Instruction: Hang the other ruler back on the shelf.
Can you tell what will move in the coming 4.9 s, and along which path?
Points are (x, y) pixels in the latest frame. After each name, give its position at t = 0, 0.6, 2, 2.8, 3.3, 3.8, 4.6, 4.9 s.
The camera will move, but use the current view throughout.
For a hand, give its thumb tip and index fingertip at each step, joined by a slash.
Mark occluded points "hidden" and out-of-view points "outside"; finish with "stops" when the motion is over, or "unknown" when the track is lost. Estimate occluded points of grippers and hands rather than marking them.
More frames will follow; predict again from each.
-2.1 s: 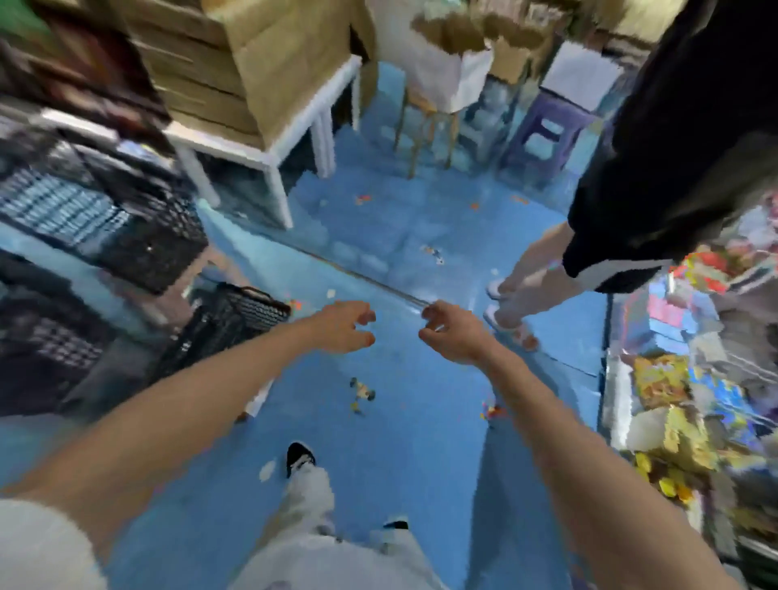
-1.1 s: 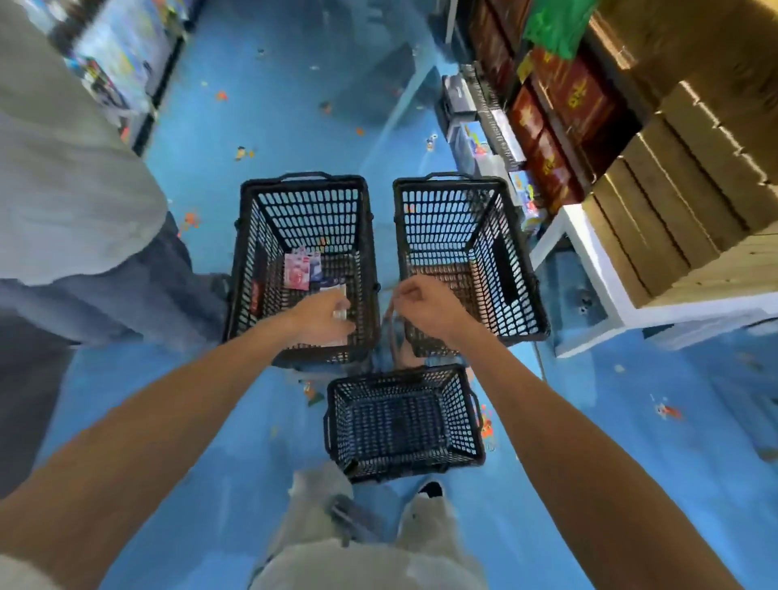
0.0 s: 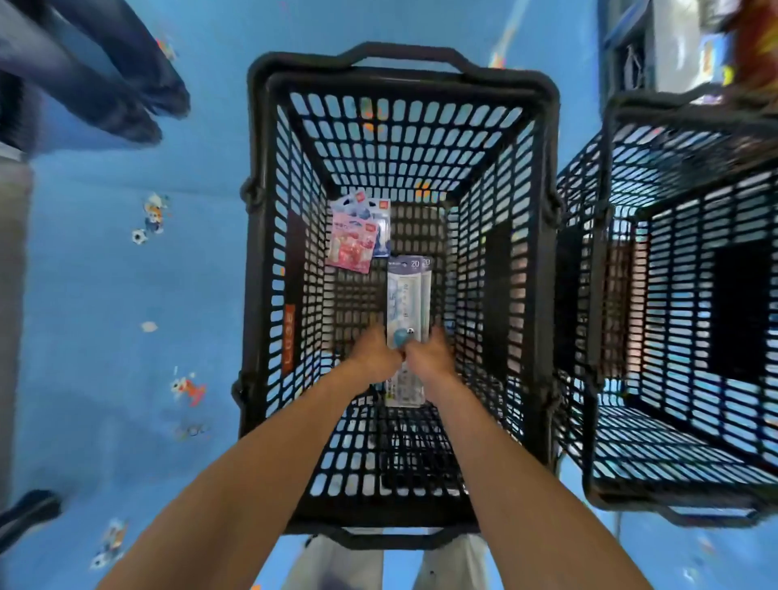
packaged clear ruler with blue header: (407, 331) (403, 335) outside outside outside outside outside outside
left hand: (402, 354)/(400, 339) (402, 354)/(401, 343) outside outside outside outside outside outside
right hand: (404, 340)/(426, 322) (406, 345)/(412, 338) outside outside outside outside outside outside

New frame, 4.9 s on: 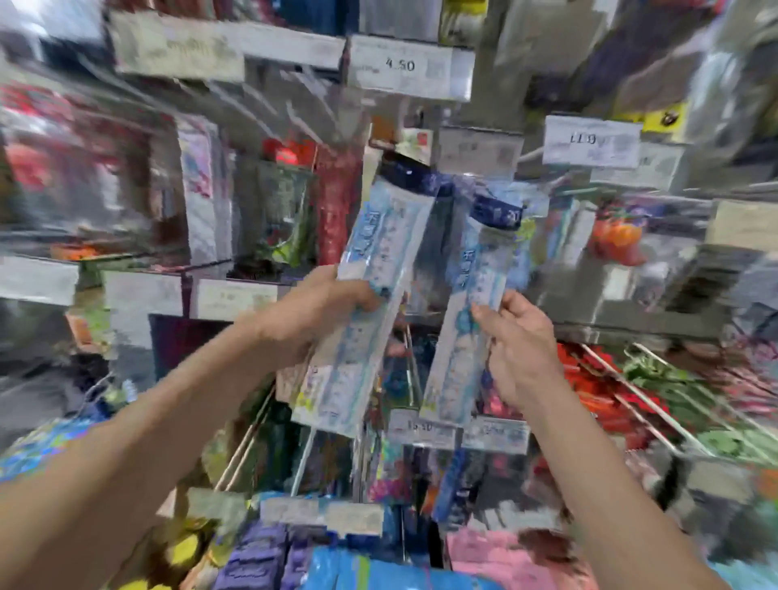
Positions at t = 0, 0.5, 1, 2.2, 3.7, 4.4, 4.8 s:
packaged clear ruler with blue header: (472, 311) (459, 293) (444, 283) hidden hidden hidden hidden
packaged clear ruler with blue header: (365, 298) (368, 266) (379, 281) (408, 307) (439, 281) (443, 266) hidden
packaged clear ruler with blue header: hidden hidden hidden (384, 266) (373, 273) (389, 298) (422, 295)
left hand: (375, 310)/(396, 302) (375, 268)/(388, 268) (396, 278)/(404, 279) (416, 310)/(433, 280) (404, 272)/(408, 284) (416, 307)/(416, 287) (423, 308)/(406, 283)
right hand: (465, 310)/(472, 295) (456, 268)/(462, 264) (442, 260)/(455, 263) (416, 269)/(427, 259) (442, 250)/(458, 249) (452, 235)/(426, 260) (441, 263)/(433, 266)

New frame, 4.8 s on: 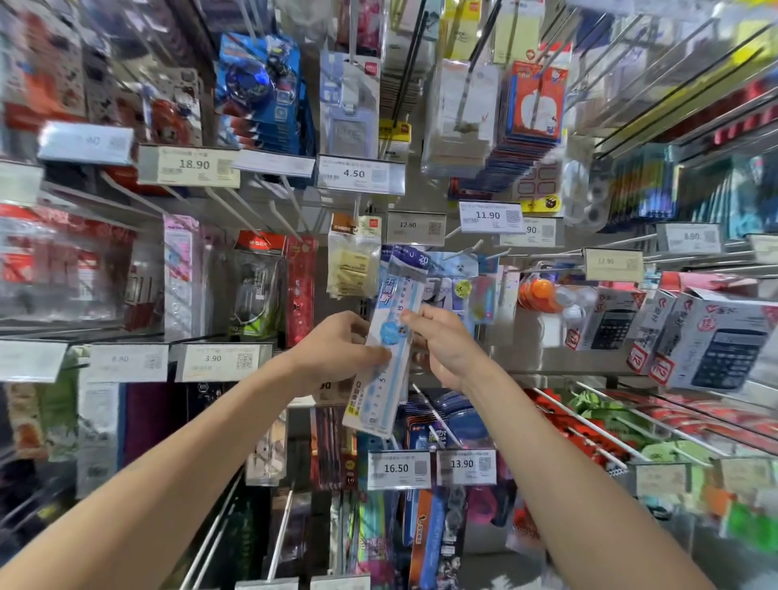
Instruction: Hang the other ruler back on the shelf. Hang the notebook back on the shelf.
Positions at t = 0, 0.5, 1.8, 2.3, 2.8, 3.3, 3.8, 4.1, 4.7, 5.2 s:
packaged clear ruler with blue header: (388, 344) (403, 337) (397, 321) (397, 321) (397, 321) hidden hidden hidden hidden hidden
left hand: (390, 353)/(373, 335) (392, 358)/(373, 334) (415, 444)/(418, 432) (411, 483)/(399, 433) unknown
right hand: (401, 316)/(394, 319) (410, 304)/(408, 309) (425, 413)/(424, 403) (459, 392)/(457, 380) (494, 406)/(409, 368) unknown

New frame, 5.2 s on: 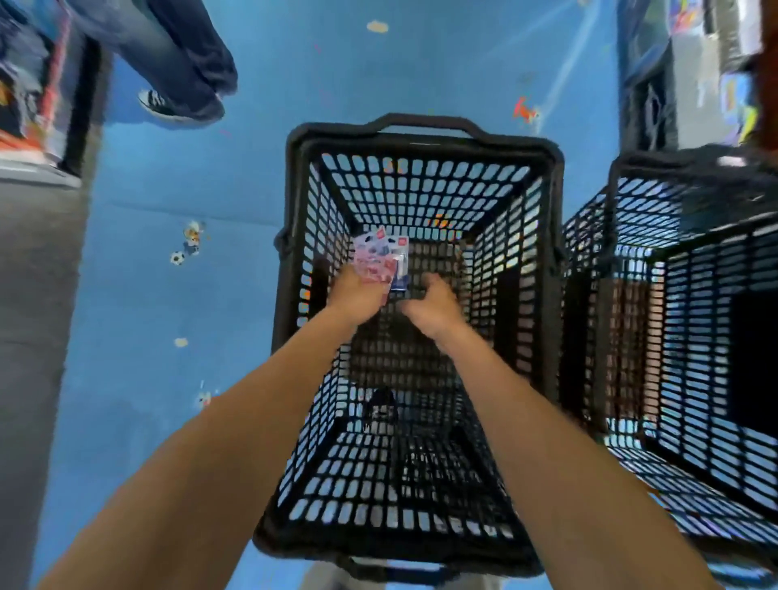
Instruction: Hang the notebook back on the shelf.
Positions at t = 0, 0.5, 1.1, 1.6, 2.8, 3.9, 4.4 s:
pink pencil sharpener pack: (374, 263) (390, 257) (401, 260) (404, 280) outside outside hidden
blue pencil sharpener pack: (399, 263) (400, 237) (377, 239) (394, 244) outside outside hidden
left hand: (378, 281)/(380, 275) (380, 265)/(368, 260) (386, 253)/(379, 257) (390, 263)/(391, 266) outside outside unknown
right hand: (392, 300)/(414, 278) (384, 262)/(397, 256) (389, 254)/(404, 254) (396, 268)/(401, 265) outside outside unknown

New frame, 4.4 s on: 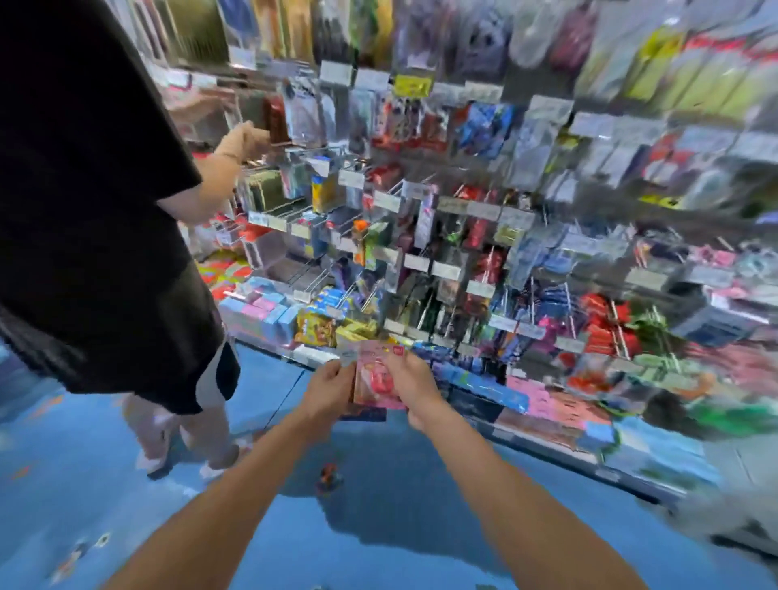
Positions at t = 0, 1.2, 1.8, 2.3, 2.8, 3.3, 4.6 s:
pink pencil sharpener pack: (379, 377) (580, 37) (588, 9) (591, 8) (591, 3) (591, 5) outside
blue pencil sharpener pack: hidden (543, 59) (543, 23) (545, 31) (547, 28) (556, 15) (562, 2)
left hand: (356, 371)/(362, 387) (532, 65)/(538, 80) (528, 29)/(532, 34) (529, 30)/(539, 33) (532, 21)/(527, 19) (544, 26)/(541, 44) (575, 15)/(563, 31)
right hand: (381, 356)/(376, 368) (574, 62)/(576, 60) (579, 31)/(604, 26) (587, 27)/(619, 16) (595, 10)/(604, 19) (589, 32)/(587, 41) outside

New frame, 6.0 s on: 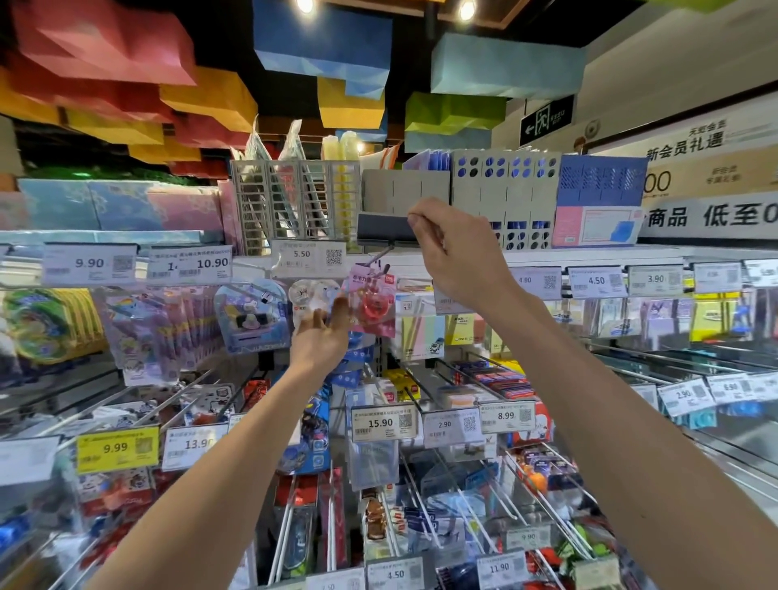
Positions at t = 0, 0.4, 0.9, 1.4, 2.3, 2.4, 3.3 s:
blue pencil sharpener pack: hidden (329, 331) (391, 299) (390, 304) (390, 304) hidden hidden
blue pencil sharpener pack: hidden hidden hidden (362, 312) (371, 310) (384, 301) (374, 302)
left hand: (346, 297)/(337, 324) (305, 314)/(315, 330) (366, 278)/(369, 307) (356, 282)/(365, 302) (369, 304)/(356, 294) (375, 294)/(361, 282) (367, 289)/(347, 289)
right hand: (416, 219)/(410, 230) (416, 219)/(409, 230) (416, 226)/(412, 234) (416, 225)/(410, 235) (415, 225)/(410, 236) (417, 225)/(410, 235) (416, 240)/(408, 244)

